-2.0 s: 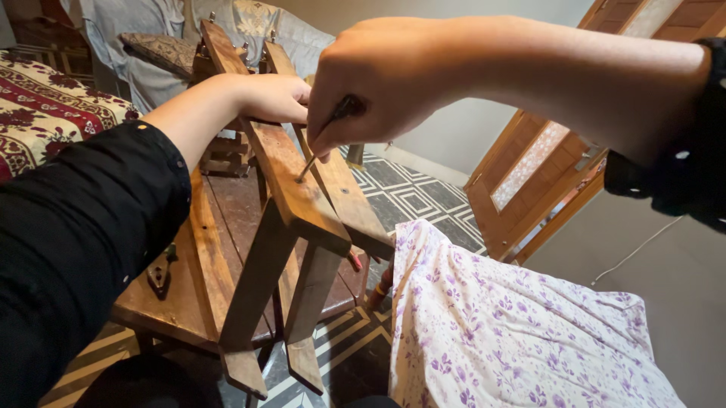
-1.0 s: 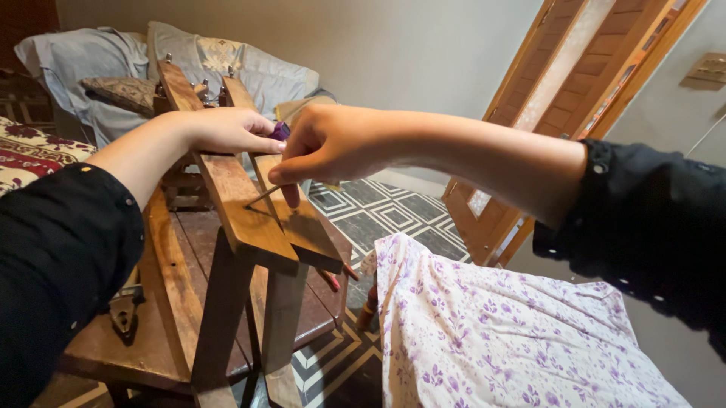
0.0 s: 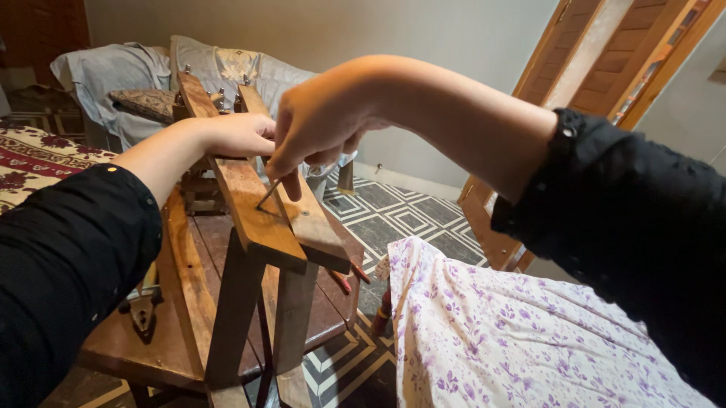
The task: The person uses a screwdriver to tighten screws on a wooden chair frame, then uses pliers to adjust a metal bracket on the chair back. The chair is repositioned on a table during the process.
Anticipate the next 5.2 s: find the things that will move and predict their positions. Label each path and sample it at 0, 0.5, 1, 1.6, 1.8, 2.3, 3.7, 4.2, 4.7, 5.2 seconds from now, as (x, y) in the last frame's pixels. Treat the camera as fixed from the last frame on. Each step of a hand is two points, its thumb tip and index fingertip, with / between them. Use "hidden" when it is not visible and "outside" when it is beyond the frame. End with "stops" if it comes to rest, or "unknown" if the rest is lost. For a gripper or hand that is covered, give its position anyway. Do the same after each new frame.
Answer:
clear green-handled screwdriver: (279, 181) (407, 173) (366, 160) (325, 150) (324, 148) (318, 147) (321, 147) (317, 146) (321, 144) (323, 151)
left hand: (287, 155)/(285, 156) (295, 156)/(299, 162) (293, 151)/(298, 157) (293, 145)/(297, 154) (292, 147)/(298, 154) (294, 141)/(297, 155) (296, 148)/(296, 152) (295, 150)/(300, 156) stops
right hand: (272, 179)/(298, 201) (412, 166)/(403, 165) (392, 143)/(370, 150) (328, 128)/(320, 122) (324, 125)/(316, 118) (314, 127)/(307, 120) (312, 134)/(304, 126) (312, 135)/(315, 132) (314, 134)/(314, 128) (320, 133)/(325, 131)

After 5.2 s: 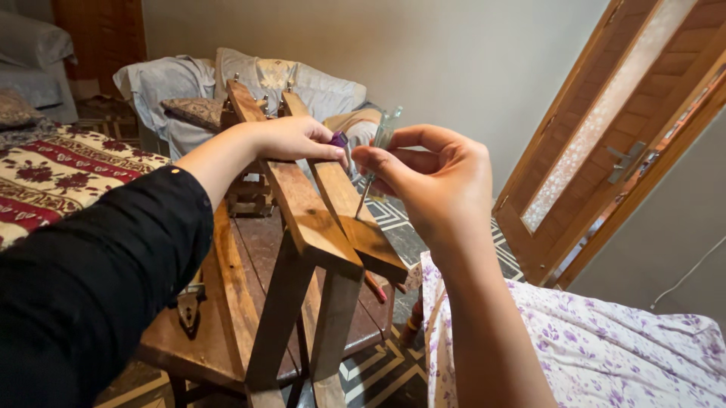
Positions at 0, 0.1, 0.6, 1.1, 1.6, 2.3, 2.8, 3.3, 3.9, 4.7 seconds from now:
clear green-handled screwdriver: (375, 162) (382, 159) (384, 167) (382, 164) (389, 166) (390, 165) (393, 169) (395, 171) (390, 166) (384, 162)
right hand: (374, 143)/(377, 141) (374, 148)/(374, 140) (372, 153)/(387, 158) (381, 155)/(362, 135) (382, 155)/(368, 147) (380, 155)/(374, 157) (385, 154)/(378, 160) (392, 161)/(380, 147) (389, 151)/(383, 138) (383, 154)/(374, 136)

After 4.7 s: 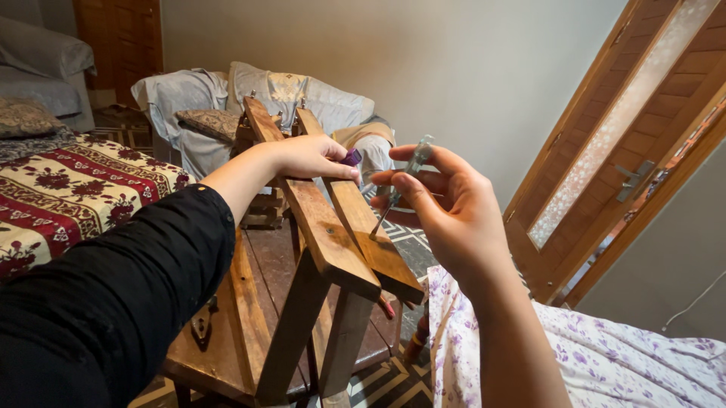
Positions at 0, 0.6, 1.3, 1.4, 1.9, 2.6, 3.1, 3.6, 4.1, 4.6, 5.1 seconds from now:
clear green-handled screwdriver: (403, 184) (401, 185) (396, 181) (396, 180) (397, 181) (393, 182) (392, 182) (390, 179) (386, 176) (391, 180) (378, 174)
left hand: (355, 177)/(357, 182) (356, 178)/(356, 182) (353, 175)/(356, 181) (353, 174)/(355, 180) (352, 173)/(355, 180) (353, 173)/(353, 177) (352, 173)/(353, 175) (352, 172)/(353, 176) (353, 165)/(353, 175) (354, 165)/(351, 175) (355, 168)/(339, 177)
right hand: (403, 176)/(393, 157) (401, 173)/(392, 152) (393, 172)/(381, 171) (388, 165)/(380, 163) (392, 173)/(376, 167) (379, 179)/(367, 172) (379, 181)/(368, 175) (380, 171)/(370, 170) (378, 177)/(372, 171) (377, 185)/(368, 170) (369, 171)/(358, 148)

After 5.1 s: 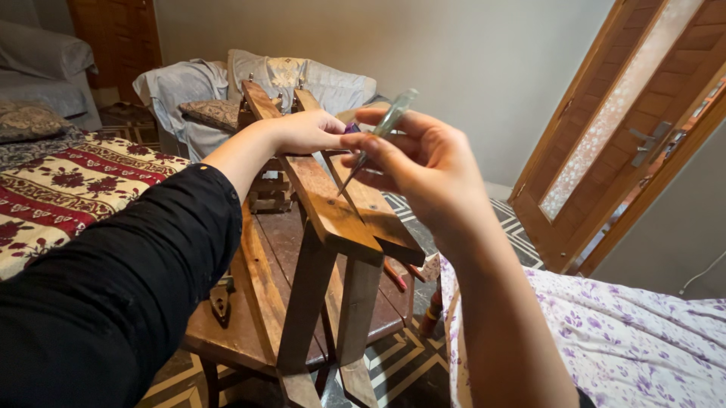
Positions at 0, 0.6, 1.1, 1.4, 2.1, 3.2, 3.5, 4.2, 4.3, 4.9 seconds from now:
clear green-handled screwdriver: (377, 141) (358, 143) (360, 144) (364, 148) (369, 147) (359, 143) (347, 142) (348, 147) (354, 145) (358, 143)
right hand: (368, 138)/(356, 116) (348, 149)/(340, 136) (346, 154)/(335, 142) (357, 152)/(350, 121) (352, 152)/(349, 140) (344, 149)/(332, 148) (332, 157)/(338, 157) (335, 159)/(346, 165) (341, 157)/(341, 155) (342, 156)/(341, 150)

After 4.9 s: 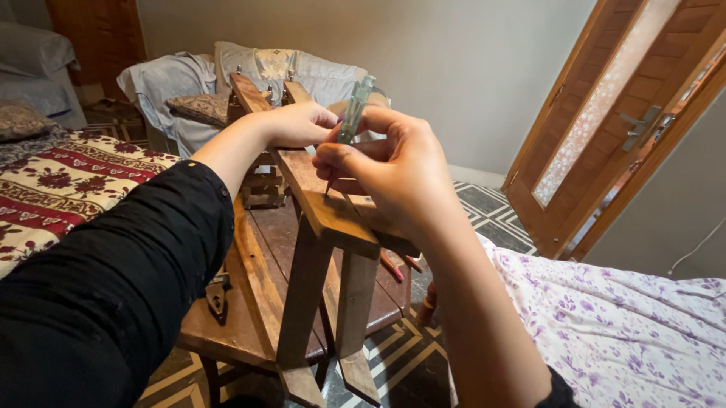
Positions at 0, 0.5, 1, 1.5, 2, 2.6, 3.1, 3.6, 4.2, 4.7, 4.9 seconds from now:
clear green-handled screwdriver: (347, 133) (361, 140) (501, 117) (525, 156) (486, 155) (405, 148) (384, 131) (384, 138) (376, 151) (382, 139) (370, 137)
purple-handled screwdriver: (339, 120) (343, 124) (343, 122) (335, 106) (335, 114) stops
left hand: (348, 140)/(344, 144) (346, 139)/(342, 146) (346, 140)/(349, 148) (342, 122)/(349, 127) (341, 134)/(344, 137) (339, 134)/(342, 136) (342, 135)/(340, 136) (340, 136)/(340, 137) stops
right hand: (331, 146)/(330, 140) (337, 145)/(334, 145) (487, 110)/(468, 122) (514, 153)/(521, 146) (495, 147)/(493, 140) (413, 128)/(406, 122) (389, 121)/(370, 113) (398, 145)/(373, 145) (393, 155)/(398, 150) (392, 159)/(395, 150) (377, 156)/(375, 155)

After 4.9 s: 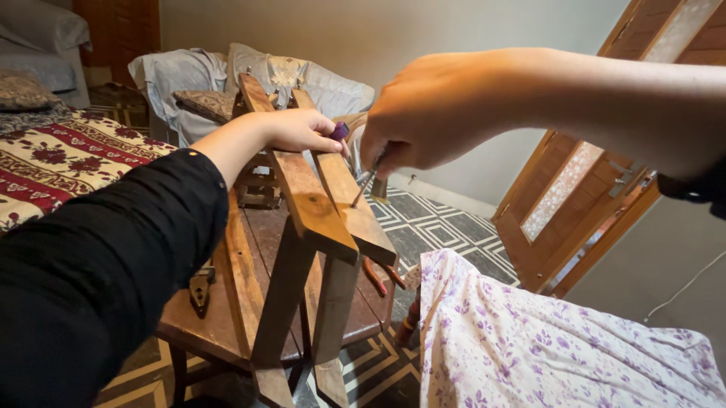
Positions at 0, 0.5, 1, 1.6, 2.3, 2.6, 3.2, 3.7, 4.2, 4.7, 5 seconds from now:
clear green-handled screwdriver: (377, 162) (383, 163) (375, 165) (368, 169) (372, 174) (386, 161) (384, 170) (387, 155) (356, 162) (331, 172) (336, 158)
right hand: (381, 180)/(379, 179) (388, 186)/(386, 182) (380, 175)/(363, 173) (373, 177)/(370, 171) (379, 182)/(395, 166) (387, 185)/(406, 179) (376, 177)/(406, 192) (382, 165)/(387, 162) (354, 178)/(340, 174) (343, 173)/(333, 177) (337, 171)/(323, 173)

